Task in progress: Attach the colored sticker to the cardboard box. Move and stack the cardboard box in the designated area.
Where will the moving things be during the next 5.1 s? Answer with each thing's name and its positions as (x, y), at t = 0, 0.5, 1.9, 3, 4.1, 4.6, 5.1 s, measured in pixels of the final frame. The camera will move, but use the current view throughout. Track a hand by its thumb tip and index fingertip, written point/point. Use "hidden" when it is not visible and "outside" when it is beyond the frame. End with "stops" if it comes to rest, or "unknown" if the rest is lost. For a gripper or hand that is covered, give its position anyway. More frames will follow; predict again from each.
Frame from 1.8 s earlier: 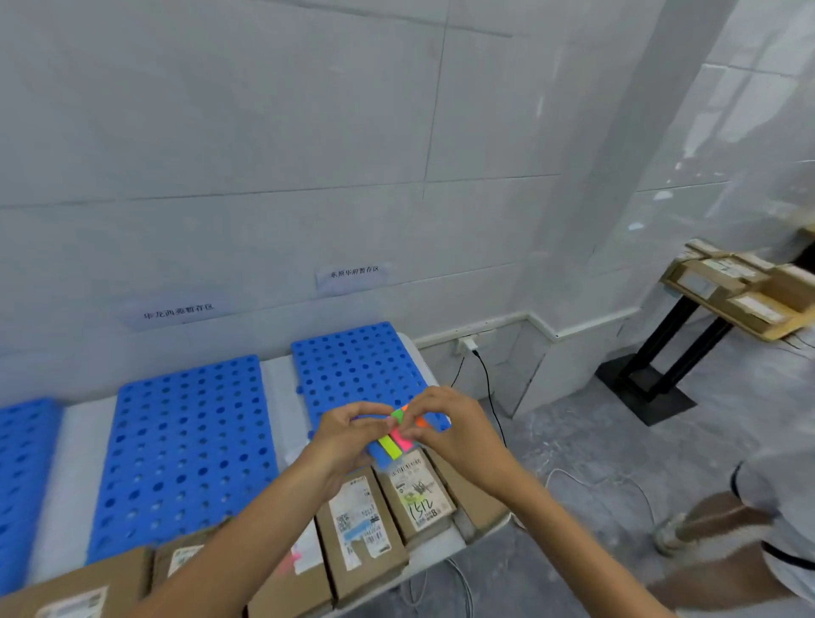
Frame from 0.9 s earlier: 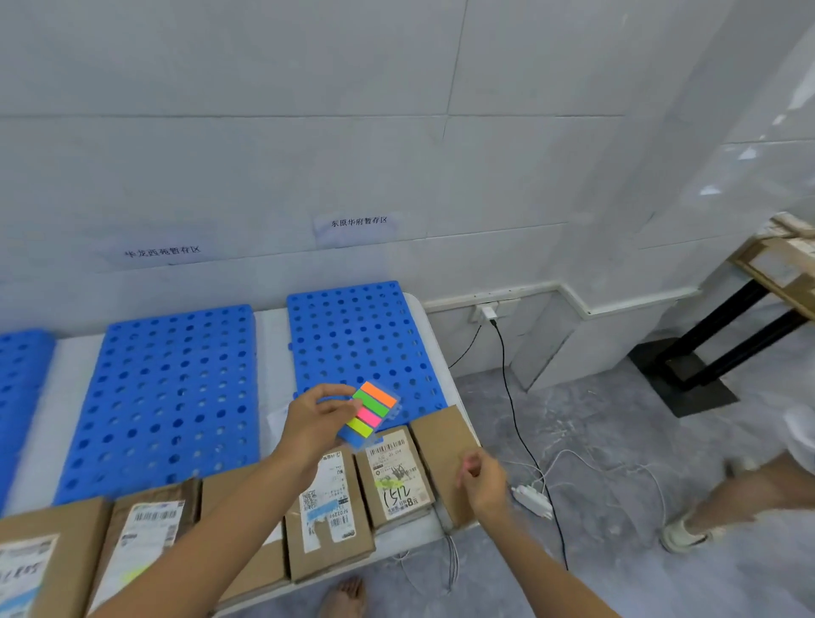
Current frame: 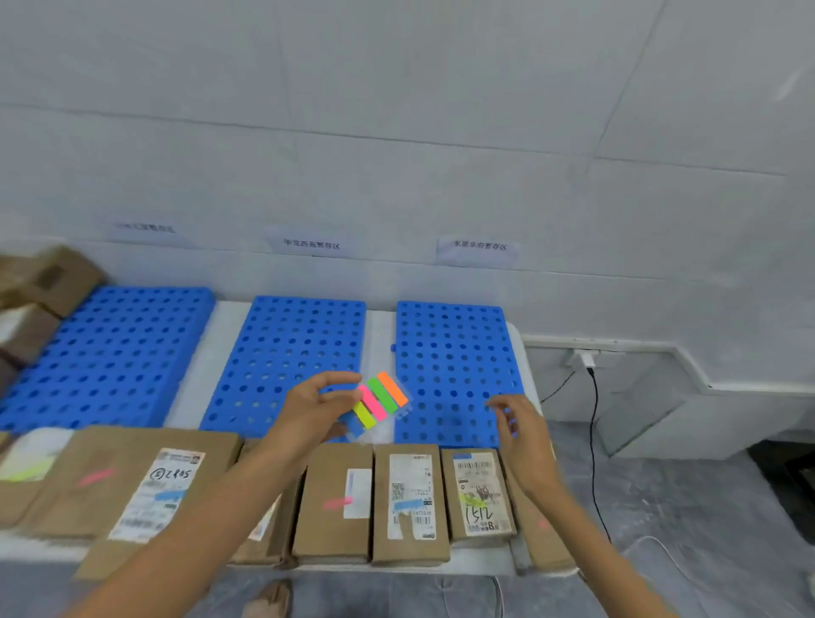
multicolored sticky tab pad: (374, 403) (62, 343) outside (1, 459) (1, 459) (1, 459) (5, 452)
cardboard box with bold handwritten characters: hidden outside outside outside (80, 439) (65, 466) (65, 466)
left hand: (359, 391)/(363, 380) (39, 341)/(81, 320) outside outside (41, 427)/(72, 418) (22, 467)/(19, 423) (19, 452)/(16, 432)
right hand: (495, 412)/(485, 406) (37, 352)/(14, 328) outside outside (72, 419)/(99, 424) (79, 438)/(106, 434) (77, 435)/(108, 425)

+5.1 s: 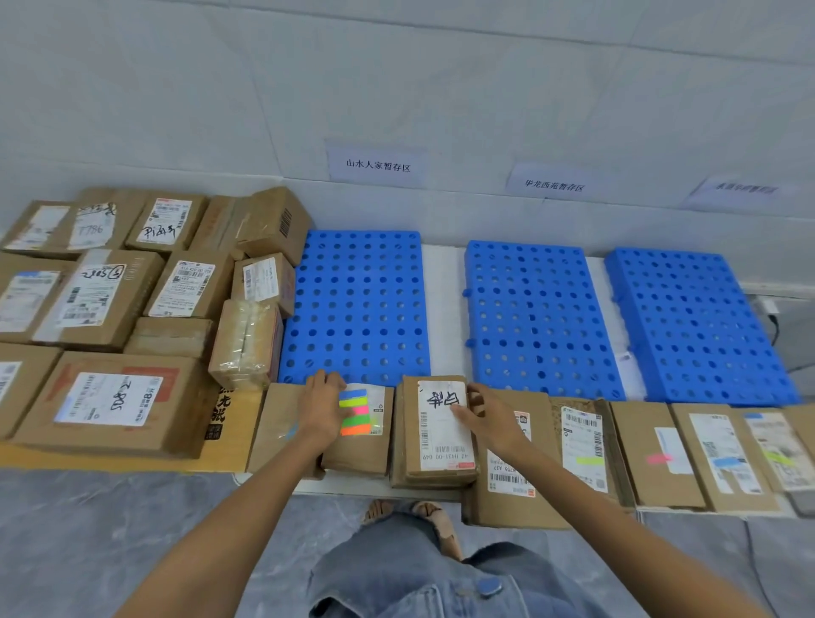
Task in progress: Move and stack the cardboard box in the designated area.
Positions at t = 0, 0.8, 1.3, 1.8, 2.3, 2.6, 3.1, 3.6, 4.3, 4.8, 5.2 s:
multicolored sticky tab pad: (355, 412) (424, 343) (448, 349) (452, 364) (452, 372) (415, 351) (366, 419) (358, 413) (341, 409) (326, 406) (326, 406)
cardboard box with bold handwritten characters: (437, 429) (445, 436) (445, 436) (445, 436) (445, 436) (445, 436) (445, 436) (439, 425) (223, 426) (189, 419) (211, 424)
blue sticker: hidden hidden hidden hidden (432, 379) (425, 379) (447, 427) (226, 429) stops
left hand: (352, 409)/(342, 390) (412, 354)/(422, 335) (435, 361)/(456, 344) (446, 335)/(462, 348) (433, 354)/(446, 360) (395, 355)/(402, 357) (354, 422)/(354, 409) (398, 420)/(405, 402) (215, 394)/(219, 389) (179, 402)/(176, 399) (197, 417)/(186, 388)
right hand: (453, 403)/(460, 391) (442, 342)/(440, 314) (435, 344)/(431, 322) (438, 346)/(443, 347) (435, 368)/(433, 366) (434, 381)/(436, 380) (452, 418)/(458, 416) (455, 407)/(461, 394) (273, 395)/(274, 380) (228, 401)/(233, 392) (234, 415)/(246, 401)

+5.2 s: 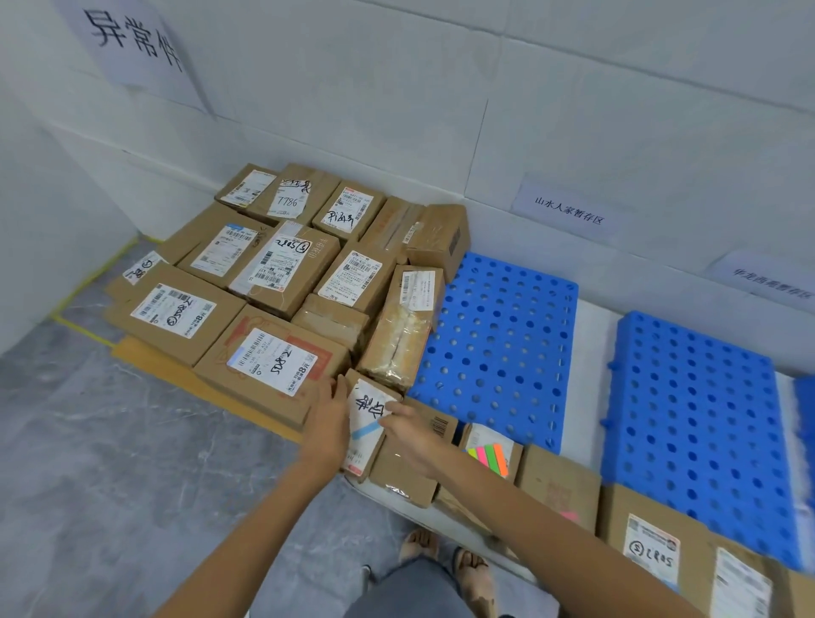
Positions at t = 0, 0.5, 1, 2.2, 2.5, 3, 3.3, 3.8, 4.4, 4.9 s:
multicolored sticky tab pad: (488, 460) (488, 460) (488, 460) (489, 464) (482, 442) (606, 460) (630, 467) (622, 475) (613, 477) (545, 432)
taped cardboard box with red stripe: (395, 345) (403, 343) (439, 331) (580, 508) (585, 509) (630, 559) stops
left hand: (342, 408)/(338, 376) (379, 358)/(381, 337) (431, 335)/(441, 316) (479, 465)/(481, 421) (472, 446)/(474, 422) (595, 435)/(604, 434) (606, 463)/(614, 426) (607, 470)/(621, 445) (596, 469)/(616, 464) (535, 425)/(537, 431)
right hand: (378, 422)/(385, 408) (416, 364)/(426, 346) (467, 336)/(470, 333) (606, 520)/(615, 488) (616, 520)/(620, 498) (614, 456)/(605, 423) (617, 461)/(607, 430) (605, 460)/(617, 459) (605, 462)/(610, 465) (614, 469)/(623, 473)

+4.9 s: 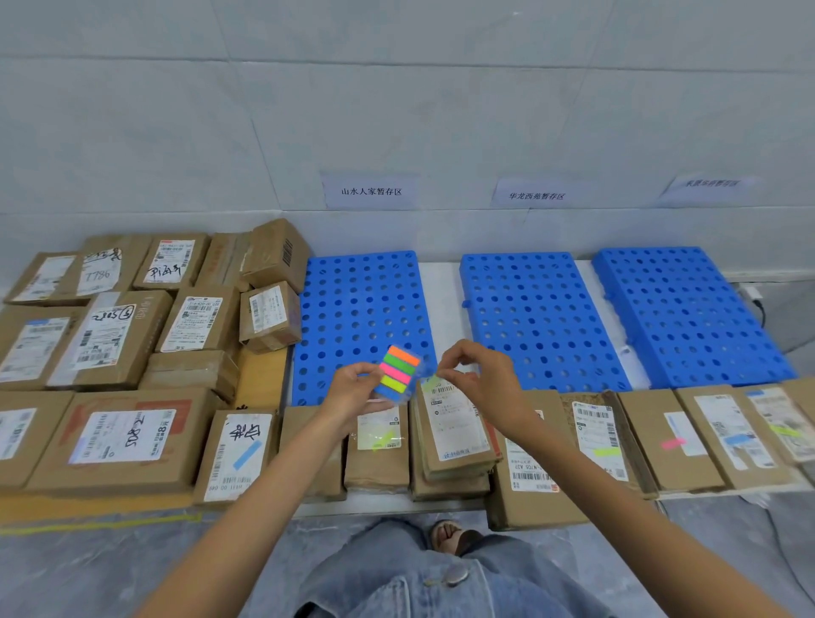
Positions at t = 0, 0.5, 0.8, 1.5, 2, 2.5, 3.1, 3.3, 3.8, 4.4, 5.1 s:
multicolored sticky tab pad: (396, 373) (387, 439) (386, 440) (383, 441) (383, 441) (383, 441) (383, 441) (383, 441) (383, 441) (382, 438) (381, 370)
taped cardboard box with red stripe: (455, 427) (455, 427) (450, 420) (254, 354) (242, 348) (250, 355) (254, 368) stops
small cardboard box with white label: (270, 315) (270, 315) (270, 315) (270, 315) (270, 315) (270, 315) (275, 305) (292, 292) (407, 345) (448, 423) (447, 427)
yellow sticker: (430, 382) (456, 423) (250, 355) stops
left hand: (383, 371)/(388, 375) (377, 431)/(377, 413) (417, 414)/(420, 405) (244, 335)/(252, 351) (229, 350)/(234, 345) (244, 372)/(244, 344) (250, 319)/(253, 310) (258, 303)/(261, 294) (382, 351)/(373, 345) (382, 438)/(365, 397) (385, 376)/(382, 367)
right hand: (439, 372)/(444, 371) (451, 421)/(452, 406) (463, 407)/(469, 380) (301, 340)/(294, 327) (273, 356)/(265, 337) (281, 338)/(274, 330) (277, 308)/(303, 306) (297, 287)/(317, 290) (422, 348)/(435, 353) (472, 432)/(478, 421) (448, 385)/(447, 371)

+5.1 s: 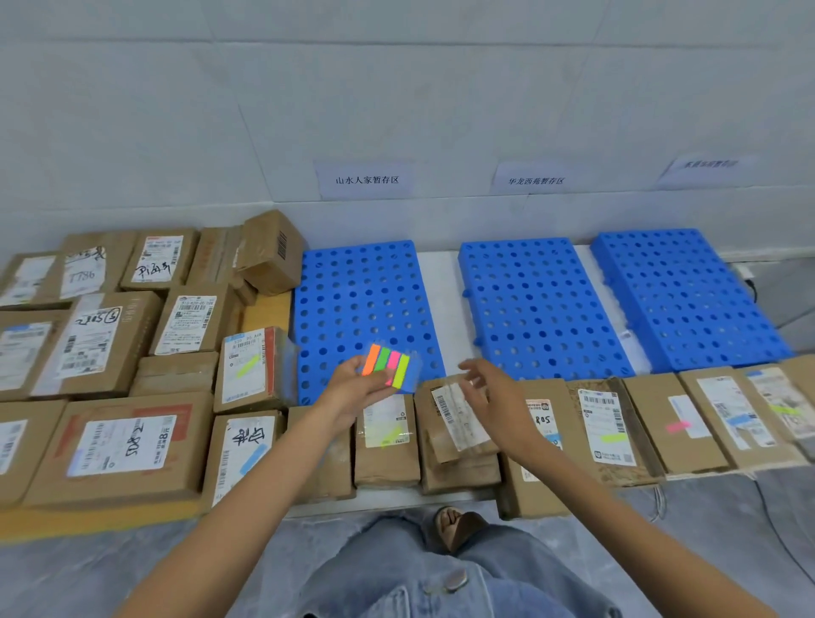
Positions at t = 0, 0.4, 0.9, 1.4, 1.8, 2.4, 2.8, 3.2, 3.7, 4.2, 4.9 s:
multicolored sticky tab pad: (390, 367) (423, 363) (422, 364) (425, 366) (426, 375) (428, 381) (391, 416) (381, 416) stops
small cardboard box with white label: (456, 418) (456, 418) (456, 418) (456, 418) (456, 418) (456, 418) (456, 418) (456, 418) (460, 413) (408, 317) (262, 288)
pink sticker: hidden hidden hidden hidden hidden (441, 365) (454, 378) (452, 413) (268, 304) stops
left hand: (394, 373)/(389, 364) (416, 363)/(426, 354) (416, 367)/(427, 359) (418, 366)/(428, 359) (424, 377)/(432, 368) (430, 391)/(431, 377) (382, 417)/(376, 405) (382, 423)/(371, 402) (455, 412)/(423, 392) (382, 315)/(367, 308) (238, 287)/(243, 279)
right hand: (460, 380)/(458, 365) (434, 360)/(427, 327) (422, 372)/(422, 343) (427, 362)/(431, 345) (433, 378)/(440, 376) (449, 363)/(451, 368) (471, 379)/(474, 385) (482, 425)/(478, 423) (490, 407)/(483, 396) (435, 318)/(430, 291) (281, 285)/(274, 277)

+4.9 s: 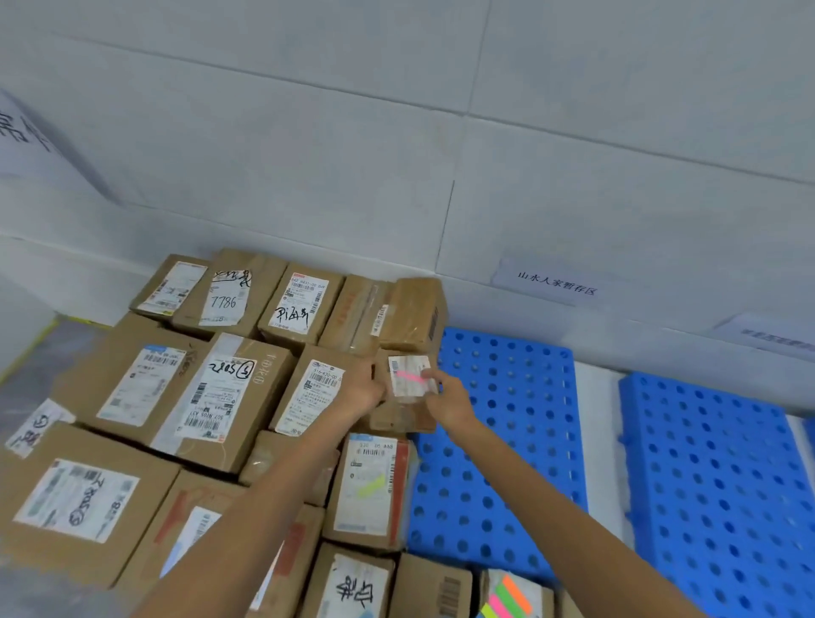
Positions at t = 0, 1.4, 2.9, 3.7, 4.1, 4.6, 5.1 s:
multicolored sticky tab pad: (504, 601) (504, 601) (609, 607) outside outside outside outside
small cardboard box with white label: (406, 387) (402, 404) stops
cardboard box with side barcode and handwritten label: (414, 315) (582, 441) outside stops
left hand: (383, 382)/(388, 369) (569, 474)/(514, 407) outside/(604, 585) outside outside outside outside
right hand: (431, 395)/(421, 376) (654, 510)/(640, 470) outside outside outside outside outside

